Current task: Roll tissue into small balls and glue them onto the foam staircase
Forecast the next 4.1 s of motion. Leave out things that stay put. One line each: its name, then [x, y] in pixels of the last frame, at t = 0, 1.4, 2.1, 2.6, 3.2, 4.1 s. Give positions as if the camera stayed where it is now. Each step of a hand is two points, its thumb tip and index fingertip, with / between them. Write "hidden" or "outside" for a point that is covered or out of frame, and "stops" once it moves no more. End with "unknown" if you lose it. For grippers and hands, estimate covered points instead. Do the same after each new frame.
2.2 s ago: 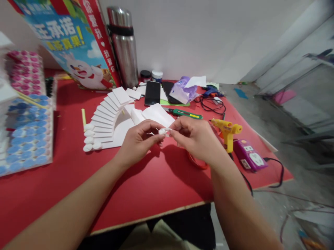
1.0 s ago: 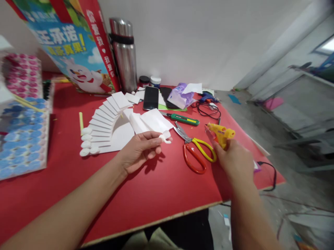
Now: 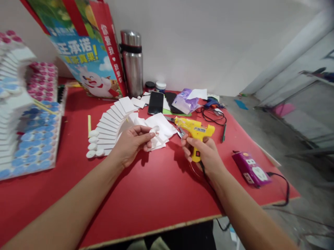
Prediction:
yellow hot glue gun: [196, 131] [185, 143] [187, 142] [191, 142] [186, 142] hidden
left hand: [158, 134]/[151, 132] [159, 135]/[155, 134] [159, 137]/[156, 136] [157, 136]/[155, 134] [158, 135]/[156, 135] [160, 136]/[159, 136]
right hand: [186, 137]/[184, 138] [175, 147]/[180, 160] [176, 146]/[181, 159] [179, 145]/[184, 160] [176, 146]/[183, 161] unknown

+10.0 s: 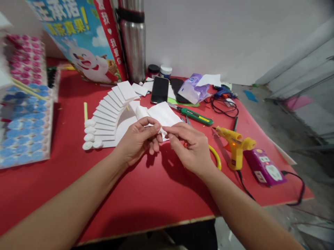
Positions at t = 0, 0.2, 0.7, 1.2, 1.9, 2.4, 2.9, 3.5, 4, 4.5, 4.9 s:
red and yellow handled scissors: [198, 147] [198, 147] [198, 147] [198, 147] [198, 147] [198, 147] [198, 147] [198, 147] [194, 146] [203, 149] [205, 156]
green utility knife: [195, 115] [195, 115] [195, 115] [195, 115] [185, 111] [213, 110] stops
left hand: [166, 125]/[159, 128] [167, 125]/[160, 128] [168, 128]/[162, 133] [169, 128]/[162, 132] [170, 128]/[161, 132] [169, 126]/[160, 130] [162, 122]/[157, 126] [163, 125]/[160, 126] [168, 134]/[165, 127] [166, 130]/[161, 126] [166, 130]/[161, 125]
right hand: [172, 135]/[160, 132] [172, 136]/[162, 133] [172, 139]/[164, 138] [188, 127]/[184, 128] [201, 116]/[200, 116] [217, 95]/[229, 104] [174, 121]/[167, 121] [191, 149]/[193, 140] [198, 159]/[200, 145] [199, 158]/[202, 141] [190, 176]/[199, 144]

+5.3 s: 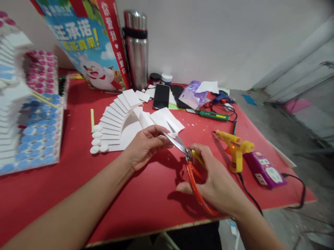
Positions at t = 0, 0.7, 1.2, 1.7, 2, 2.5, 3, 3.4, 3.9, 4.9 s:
small white tissue ball: [169, 137] [172, 141] [173, 141] [174, 144] [173, 147] [157, 131] [131, 137] stops
red and yellow handled scissors: [190, 160] [190, 161] [203, 153] [201, 159] stops
left hand: [171, 138]/[168, 133] [174, 141]/[168, 136] [176, 142]/[171, 137] [177, 147]/[177, 136] [174, 149]/[182, 140] [183, 170]/[191, 174] [188, 171]/[193, 170] [184, 165]/[191, 164] [169, 140]/[167, 147] [164, 125]/[162, 114]
right hand: [175, 185]/[189, 149] [179, 169]/[188, 154] [197, 156]/[202, 146] [193, 151]/[199, 148] [174, 145]/[174, 142] [157, 133]/[158, 128] [133, 135]/[130, 138] [150, 119]/[143, 121] [174, 138]/[165, 124] [165, 140]/[166, 138]

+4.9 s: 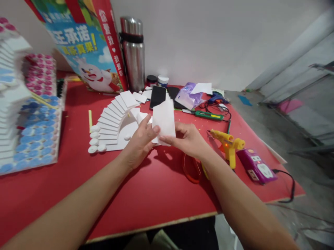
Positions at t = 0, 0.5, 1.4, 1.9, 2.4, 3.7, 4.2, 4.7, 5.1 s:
white tissue sheet: [164, 119] [168, 117] [165, 150] [170, 137] [176, 144] [174, 145] stops
left hand: [159, 124]/[158, 113] [156, 123]/[159, 121] [156, 126]/[150, 113] [153, 126]/[150, 119] [146, 128]/[151, 126] [159, 130]/[154, 129] [156, 125]/[148, 132] [155, 125]/[148, 131] [158, 128]/[152, 129]
right hand: [160, 139]/[161, 137] [169, 123]/[172, 115] [172, 131]/[166, 132] [171, 133]/[168, 126] [182, 126]/[176, 126] [173, 124]/[175, 134] [173, 138]/[164, 122] [178, 129]/[169, 125] [171, 134]/[175, 130]

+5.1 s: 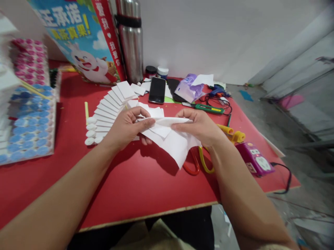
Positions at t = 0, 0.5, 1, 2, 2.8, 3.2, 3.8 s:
white tissue sheet: [172, 137] [171, 135] [176, 144] [187, 154] [196, 155] [195, 157] [195, 159]
left hand: [157, 120]/[151, 121] [153, 119]/[154, 120] [158, 127]/[160, 119] [161, 130]/[161, 128] [161, 131]/[161, 133] [159, 134]/[165, 133] [165, 135]/[158, 145]
right hand: [171, 126]/[175, 122] [177, 129]/[174, 126] [171, 138]/[161, 132] [157, 140]/[154, 136] [162, 133]/[167, 137] [165, 129]/[169, 135] [166, 135]/[171, 142]

